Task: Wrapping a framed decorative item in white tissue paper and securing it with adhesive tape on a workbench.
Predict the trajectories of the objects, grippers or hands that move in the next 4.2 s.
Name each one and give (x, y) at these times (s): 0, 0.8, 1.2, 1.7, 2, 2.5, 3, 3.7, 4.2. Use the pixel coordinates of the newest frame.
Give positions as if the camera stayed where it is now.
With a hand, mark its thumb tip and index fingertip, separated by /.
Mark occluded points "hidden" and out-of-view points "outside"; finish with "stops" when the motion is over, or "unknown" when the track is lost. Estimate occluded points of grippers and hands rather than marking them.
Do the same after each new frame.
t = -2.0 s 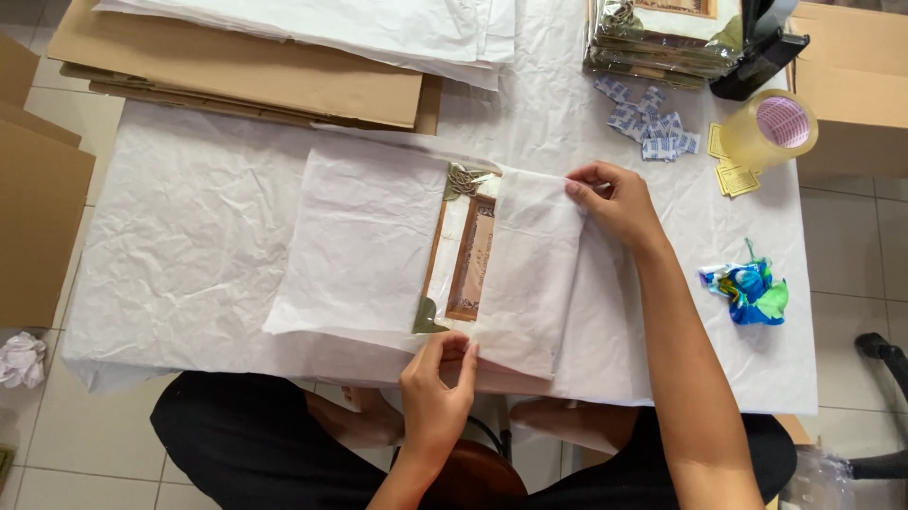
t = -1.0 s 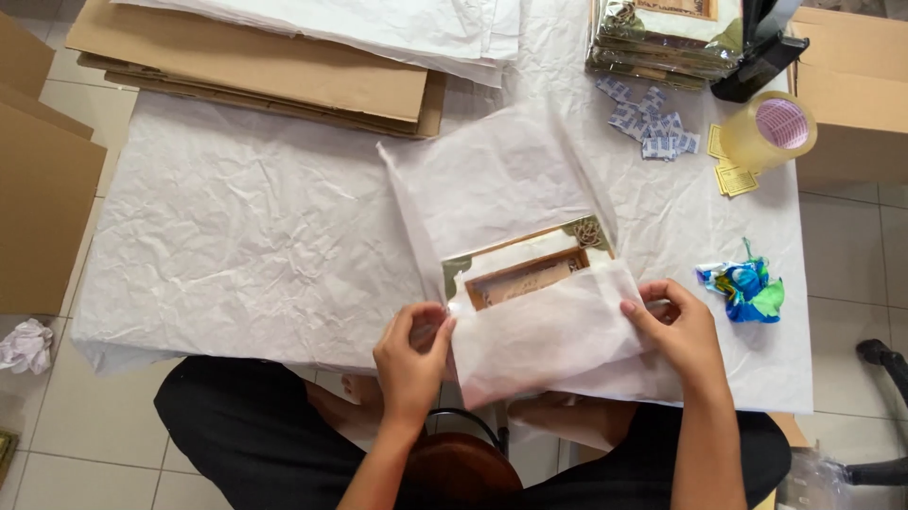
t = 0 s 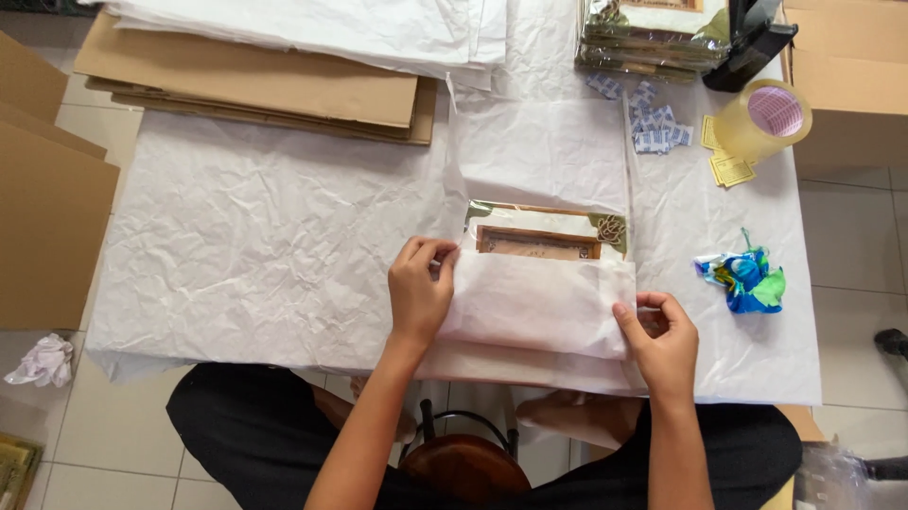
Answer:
white tissue paper wrapping: (539, 248) (534, 229) (538, 227) (537, 223) (536, 223) (544, 219) (543, 241) (542, 257) (537, 254)
left hand: (455, 251)/(455, 248) (456, 228)/(447, 218) (460, 226)/(456, 194) (465, 205)/(468, 184) (455, 185)/(447, 152) (455, 177)/(458, 167) (454, 182)/(461, 167) (408, 188)/(433, 215) (449, 212)/(455, 226)
right hand: (617, 307)/(634, 302) (614, 248)/(626, 242) (635, 214)/(636, 213) (615, 195)/(616, 184) (611, 196)/(634, 154) (616, 192)/(619, 174) (630, 202)/(636, 183) (658, 205)/(641, 207) (623, 259)/(640, 235)

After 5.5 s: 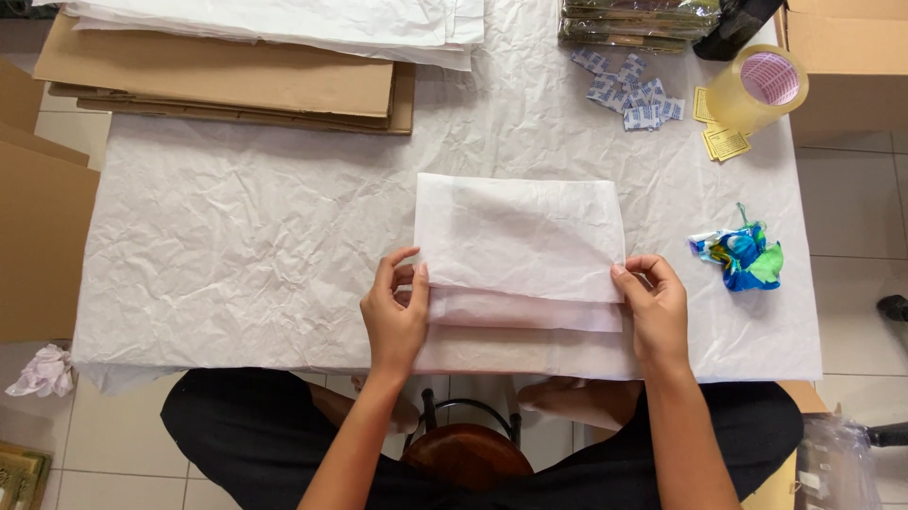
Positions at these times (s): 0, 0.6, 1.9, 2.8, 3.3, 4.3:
white tissue paper wrapping: (519, 252) (519, 256) (517, 249) (520, 250) (517, 234) (524, 229)
left hand: (419, 268)/(415, 252) (459, 309)/(428, 266) (521, 327)/(522, 290) (519, 324)/(506, 300) (516, 302)/(503, 277) (539, 300)/(512, 272)
right hand: (617, 269)/(624, 268) (612, 286)/(609, 272) (535, 292)/(532, 280) (534, 307)/(533, 297) (535, 305)/(529, 288) outside

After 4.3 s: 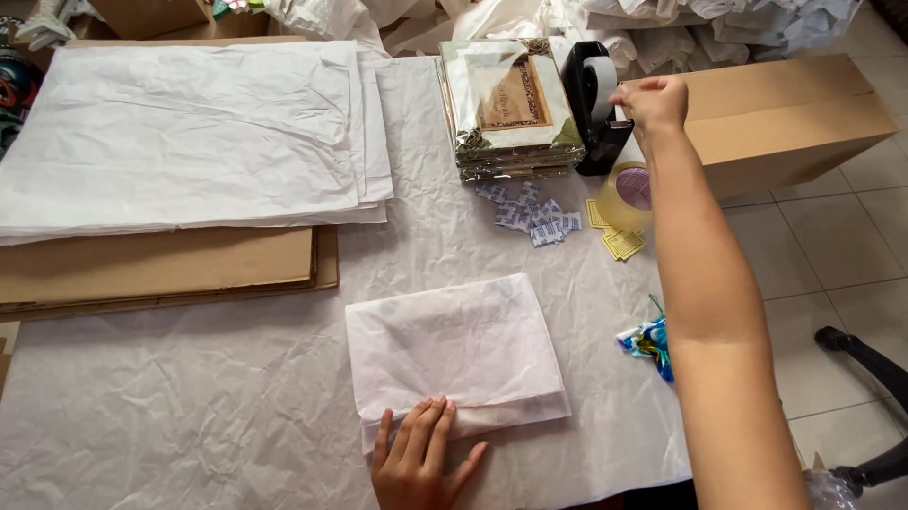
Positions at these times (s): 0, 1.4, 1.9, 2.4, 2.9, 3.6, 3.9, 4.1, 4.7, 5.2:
white tissue paper wrapping: (455, 361) (453, 361) (442, 320) stops
piece of clear adhesive tape: hidden (626, 141) (483, 357) (456, 375) (450, 377) (447, 377) (449, 377) (453, 377) (445, 374) (445, 371)
left hand: (483, 432)/(451, 408) (470, 426)/(450, 407) (463, 388)/(440, 364) (452, 396)/(440, 368) (442, 397)/(440, 365) stops
right hand: (621, 88)/(637, 84) (641, 147)/(631, 146) (488, 350)/(484, 334) (466, 358)/(477, 313) (459, 361)/(488, 305) (457, 368)/(475, 308) (458, 356)/(473, 295) (463, 352)/(481, 291) (456, 349)/(462, 301) (454, 355)/(457, 305)

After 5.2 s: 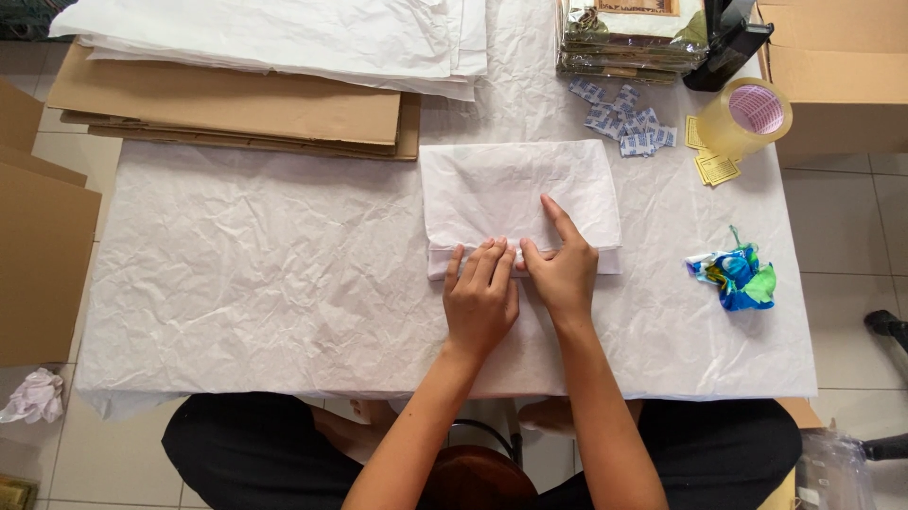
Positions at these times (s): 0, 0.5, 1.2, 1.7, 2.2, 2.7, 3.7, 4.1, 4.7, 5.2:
white tissue paper wrapping: (521, 210) (520, 210) (526, 212) (518, 234) (561, 237) (518, 262) (440, 266) (413, 270) (336, 330) (261, 311)
left hand: (508, 275)/(514, 251) (508, 273)/(514, 249) (502, 277)/(503, 249) (431, 236)/(410, 229) (447, 274)/(446, 251) (428, 266)/(442, 275) (329, 260)/(355, 264) (363, 279)/(338, 277) (342, 392)/(354, 380) (276, 377)/(295, 364)
right hand: (526, 243)/(541, 194) (526, 260)/(531, 221) (569, 251)/(569, 233) (597, 234)/(593, 243) (611, 236)/(627, 203) (613, 236)/(601, 206) (511, 223)/(514, 202) (497, 215)/(497, 229) (446, 202)/(404, 205) (328, 237)/(328, 228)

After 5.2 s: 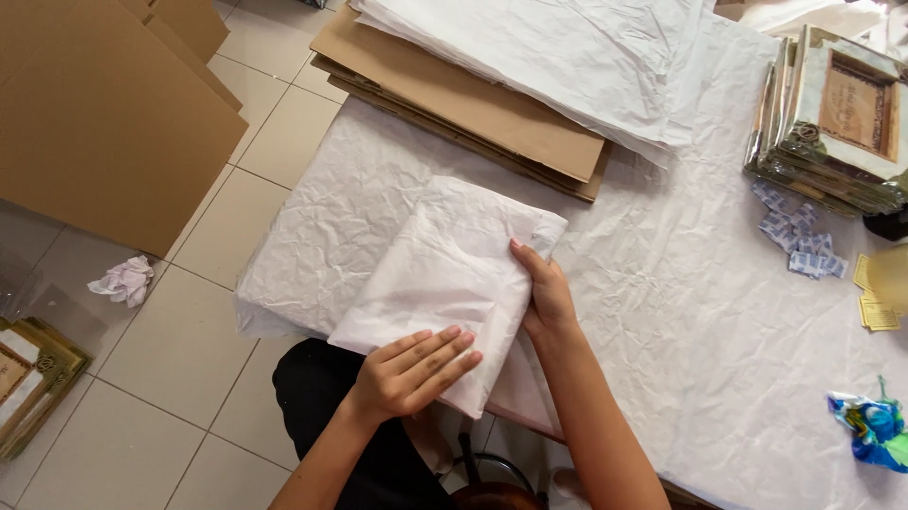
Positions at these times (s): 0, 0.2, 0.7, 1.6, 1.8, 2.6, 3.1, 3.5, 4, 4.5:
white tissue paper wrapping: (451, 290) (432, 265) (418, 250) (390, 220) (380, 220) stops
white tissue paper sheet: (546, 60) (546, 60) (546, 60) (546, 60) (546, 60) (546, 60) (559, 18) (569, 26) (605, 101) (611, 174)
left hand: (456, 357)/(479, 352) (421, 335)/(443, 315) (412, 314)/(432, 298) (389, 307)/(400, 290) (387, 308)/(396, 291) (511, 347)/(513, 307) (509, 344)/(513, 308) (512, 336)/(515, 307) (562, 186)/(569, 187) (495, 186)/(484, 185)
right hand: (511, 244)/(504, 235) (488, 221)/(487, 216) (454, 207)/(476, 205) (457, 214)/(494, 172) (448, 215)/(468, 175) (648, 175)/(634, 146) (686, 143)/(682, 124) (713, 137)/(710, 133) (734, 245)/(745, 238) (747, 320)/(763, 310)

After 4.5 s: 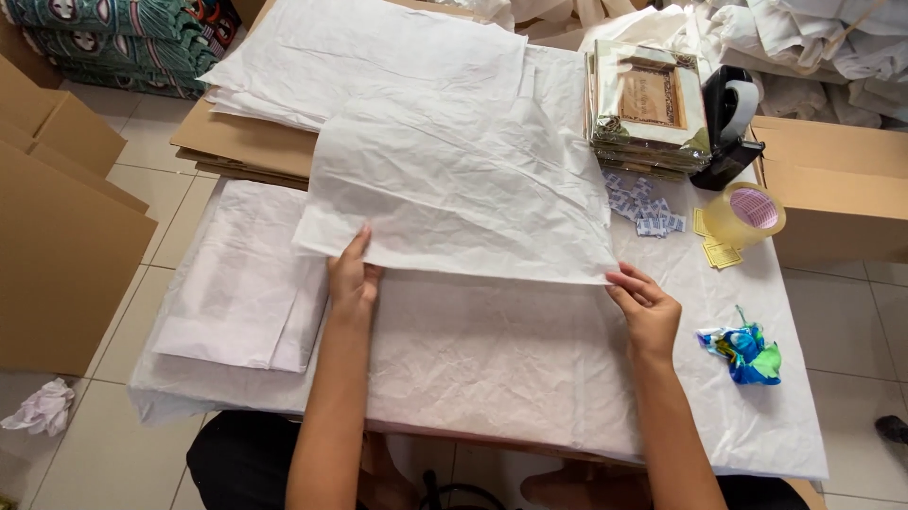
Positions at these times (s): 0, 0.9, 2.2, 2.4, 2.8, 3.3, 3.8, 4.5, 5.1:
white tissue paper sheet: (461, 191) (531, 288) (538, 328) (536, 329) (529, 337) (535, 323) stops
left hand: (369, 225)/(363, 226) (375, 350)/(358, 321) (503, 282)/(484, 235) (485, 268)/(467, 229) (483, 269)/(446, 228) (484, 251)/(449, 213) (466, 248)/(432, 213) stops
right hand: (605, 286)/(614, 274) (692, 419)/(695, 402) (619, 260)/(643, 240) (625, 265)/(650, 245) (624, 280)/(651, 258) (628, 262)/(654, 244) (642, 164)/(657, 130) (645, 146)/(639, 137) (716, 165)/(725, 133)

